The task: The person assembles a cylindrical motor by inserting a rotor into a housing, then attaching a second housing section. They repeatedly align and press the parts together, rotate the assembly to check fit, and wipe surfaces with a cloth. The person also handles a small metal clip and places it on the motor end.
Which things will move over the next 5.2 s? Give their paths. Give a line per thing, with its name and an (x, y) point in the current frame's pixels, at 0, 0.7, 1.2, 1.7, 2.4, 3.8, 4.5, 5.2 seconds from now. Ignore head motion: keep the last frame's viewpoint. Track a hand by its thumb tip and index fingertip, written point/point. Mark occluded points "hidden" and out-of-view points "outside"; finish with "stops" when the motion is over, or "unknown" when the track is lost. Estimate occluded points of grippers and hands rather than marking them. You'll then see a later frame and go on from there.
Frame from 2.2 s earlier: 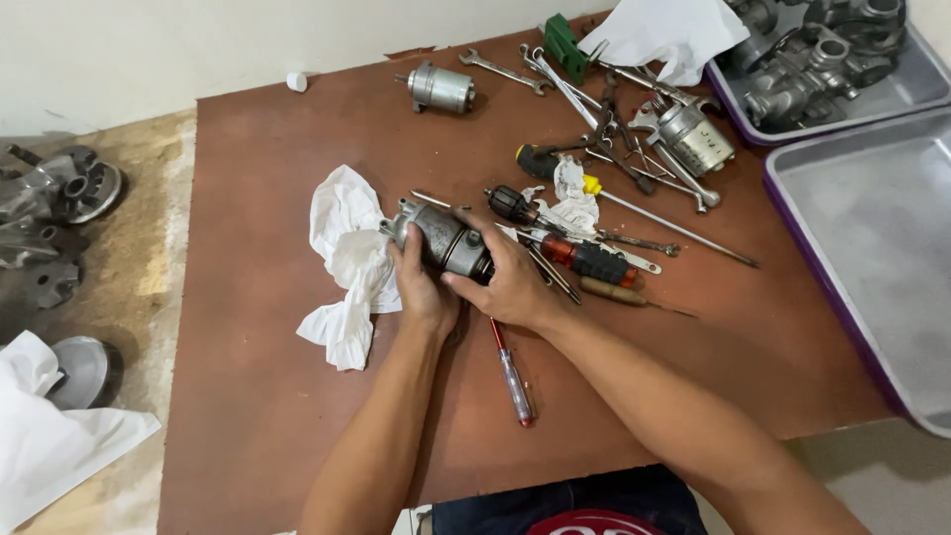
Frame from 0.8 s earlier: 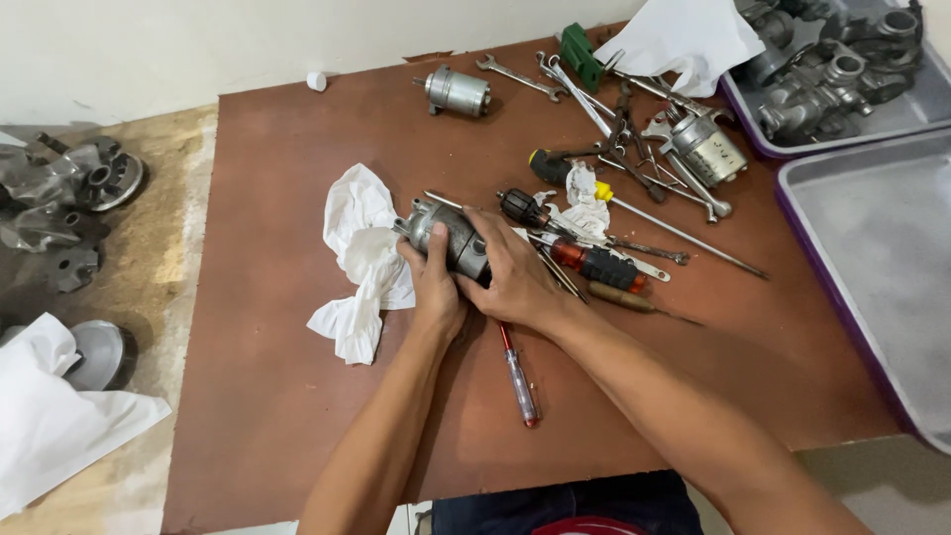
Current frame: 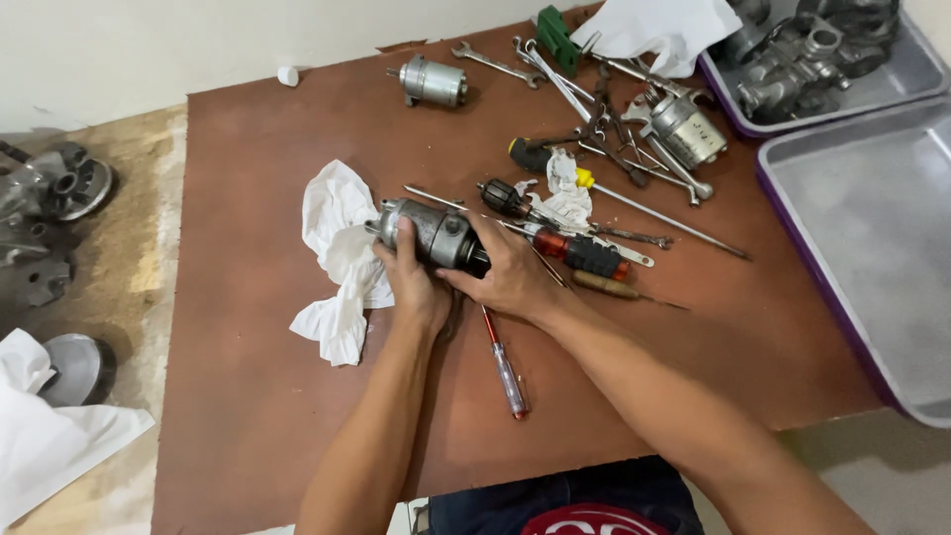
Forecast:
grey cylindrical starter motor: (429, 236) (430, 238) (479, 261) (463, 255) (471, 255) (446, 239) (442, 236) (436, 244)
left hand: (402, 209)/(384, 221) (391, 216)/(396, 218) (460, 238)/(452, 207) (439, 223)/(429, 200) (512, 276)/(439, 217) (412, 236)/(440, 230) (486, 262)/(400, 212) (474, 256)/(381, 224)
right hand: (441, 272)/(460, 213) (438, 272)/(448, 212) (494, 216)/(464, 199) (481, 233)/(452, 202) (498, 226)/(462, 206) (450, 288)/(447, 205) (458, 265)/(466, 218) (465, 271)/(461, 211)

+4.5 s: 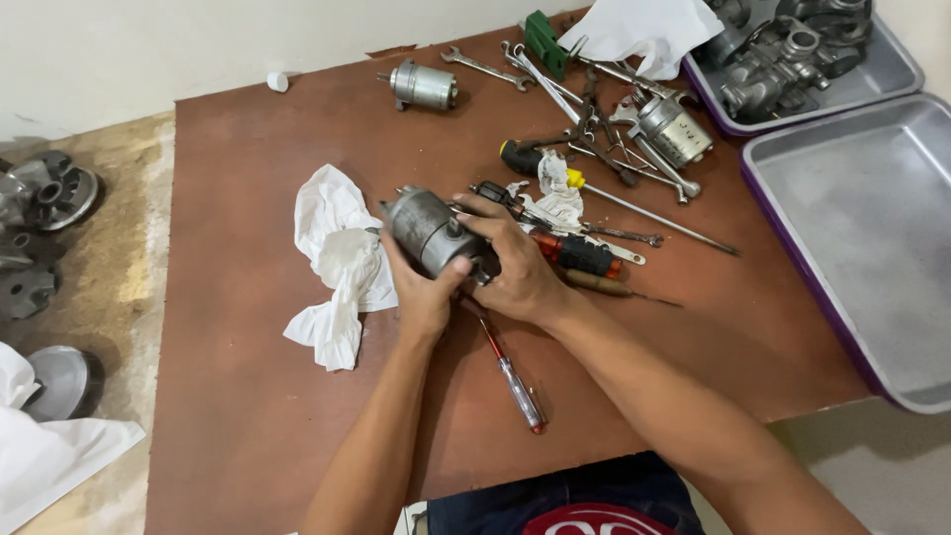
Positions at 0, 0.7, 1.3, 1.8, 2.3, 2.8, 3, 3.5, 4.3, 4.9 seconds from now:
left hand: (478, 260)/(390, 211) (466, 254)/(371, 224) (439, 248)/(380, 215) (409, 247)/(376, 221) (406, 244)/(373, 217) (404, 221)/(378, 221) (407, 219)/(374, 223) (398, 216)/(372, 230) (397, 214)/(380, 230) (401, 211)/(382, 228)
right hand: (451, 264)/(458, 216) (458, 269)/(453, 208) (459, 291)/(459, 210) (440, 291)/(457, 227) (438, 291)/(464, 234) (447, 285)/(465, 228) (449, 287)/(466, 232) (441, 283)/(447, 225) (446, 282)/(456, 231) (452, 283)/(456, 230)

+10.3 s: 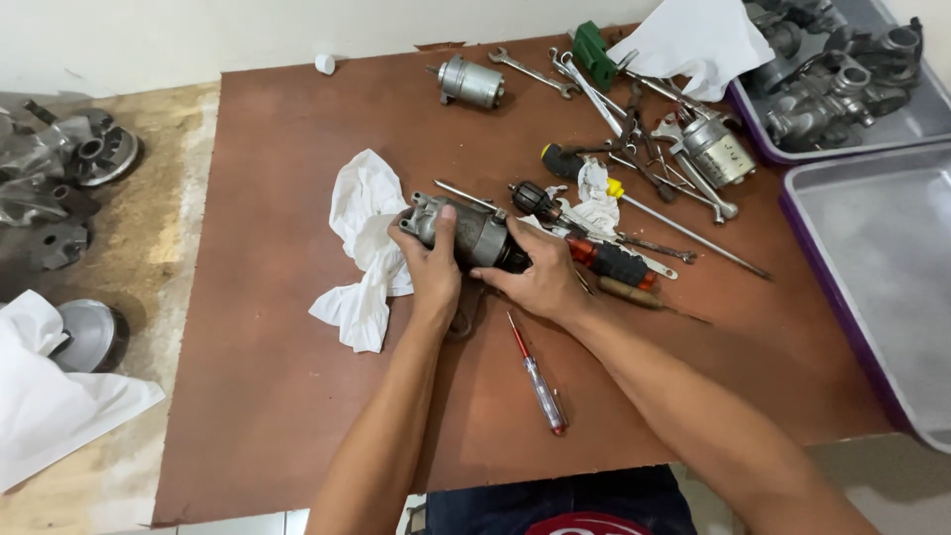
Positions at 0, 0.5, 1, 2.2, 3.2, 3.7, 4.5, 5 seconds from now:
grey cylindrical starter motor: (462, 235) (464, 233) (447, 243) (458, 232) (452, 237) (456, 240) (456, 237) (495, 252)
left hand: (450, 207)/(410, 208) (445, 205)/(410, 205) (406, 202)/(422, 207) (428, 203)/(419, 204) (415, 201)/(407, 204) (429, 204)/(413, 207) (442, 203)/(411, 192) (525, 275)/(485, 212)
right hand: (473, 276)/(499, 218) (469, 270)/(493, 209) (451, 288)/(463, 219) (459, 270)/(484, 211) (455, 284)/(486, 215) (459, 273)/(479, 215) (462, 273)/(482, 214) (475, 262)/(491, 221)

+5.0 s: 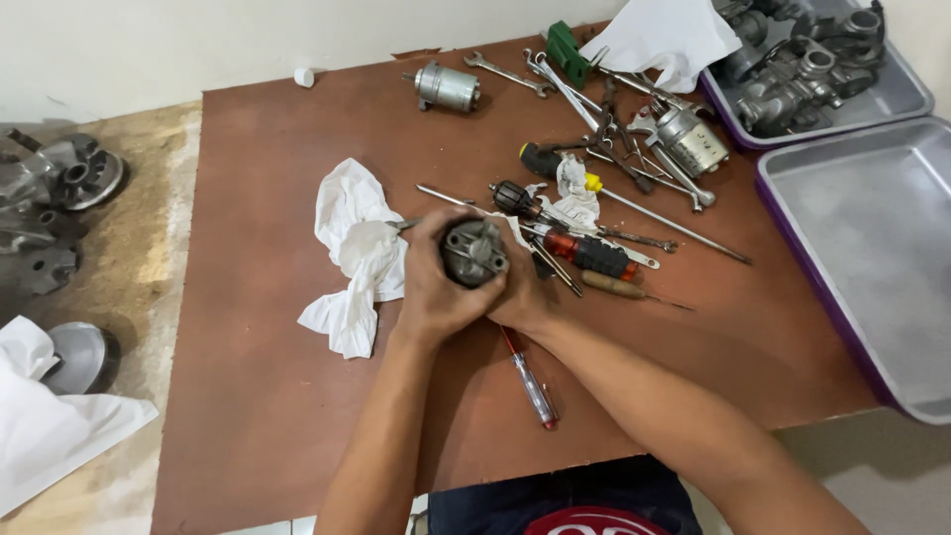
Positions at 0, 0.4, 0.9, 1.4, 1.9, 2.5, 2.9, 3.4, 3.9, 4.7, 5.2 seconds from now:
grey cylindrical starter motor: (473, 251) (446, 239) (369, 213) (381, 215) (408, 220) stops
long thin motor bolt: (554, 267) (554, 267) (554, 267) (554, 267) (554, 267) (554, 267) (514, 274) (454, 247) (335, 254) (347, 253) (345, 252)
left hand: (503, 273)/(459, 212) (485, 254)/(423, 191) (410, 210)/(357, 188) (422, 214)/(365, 188) (454, 231)/(395, 185) (452, 233)/(395, 185) (455, 233)/(395, 186) (457, 232)/(398, 184) (460, 235)/(403, 186) (447, 231)/(390, 185) (450, 234)/(395, 190)
right hand: (453, 262)/(467, 221) (441, 277)/(451, 231) (514, 226)/(507, 206) (560, 254)/(563, 249) (560, 253)/(573, 254) (552, 263)/(562, 258) (547, 266)/(553, 259) (519, 193)/(524, 172) (433, 193)/(431, 171) (423, 196)/(408, 184) (409, 206)/(410, 203)

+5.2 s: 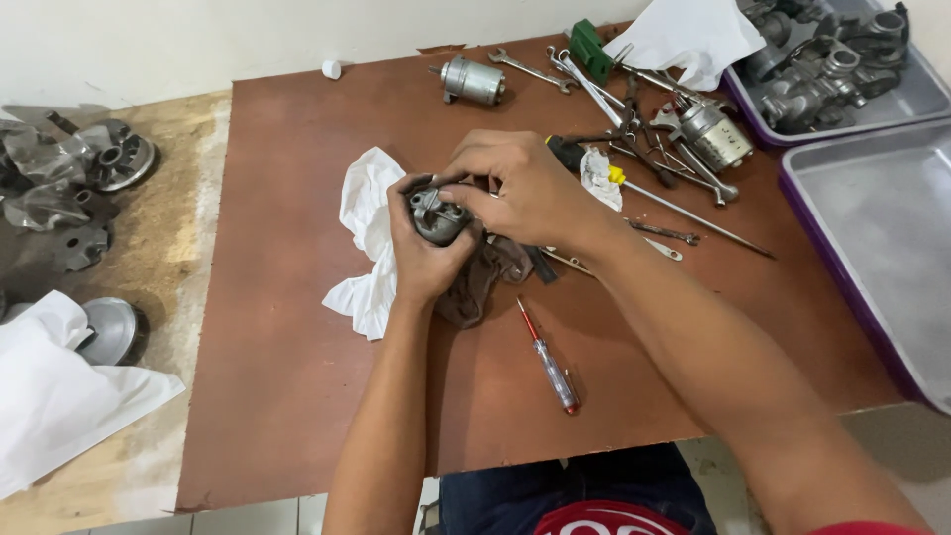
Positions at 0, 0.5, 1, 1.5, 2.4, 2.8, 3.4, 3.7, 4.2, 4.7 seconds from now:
grey cylindrical starter motor: (438, 213) (439, 213) (430, 208) (429, 212) (446, 211) (463, 215) (475, 221) stops
long thin motor bolt: (441, 189) (439, 187) hidden hidden hidden (488, 158) (487, 168) (480, 171) (475, 167) (469, 175)
left hand: (475, 226)/(425, 181) (481, 227)/(430, 179) (477, 222)/(424, 180) (467, 222)/(416, 178) (486, 230)/(427, 176) (496, 233)/(446, 175) (506, 241)/(456, 178) stops
right hand: (444, 192)/(445, 189) (443, 198)/(445, 198) (446, 179)/(431, 178) (434, 197)/(442, 181) (461, 206)/(472, 198) (482, 145)/(479, 124) (479, 146)/(474, 151) (474, 149)/(468, 154) (465, 160)/(457, 159) (459, 161)/(468, 151)

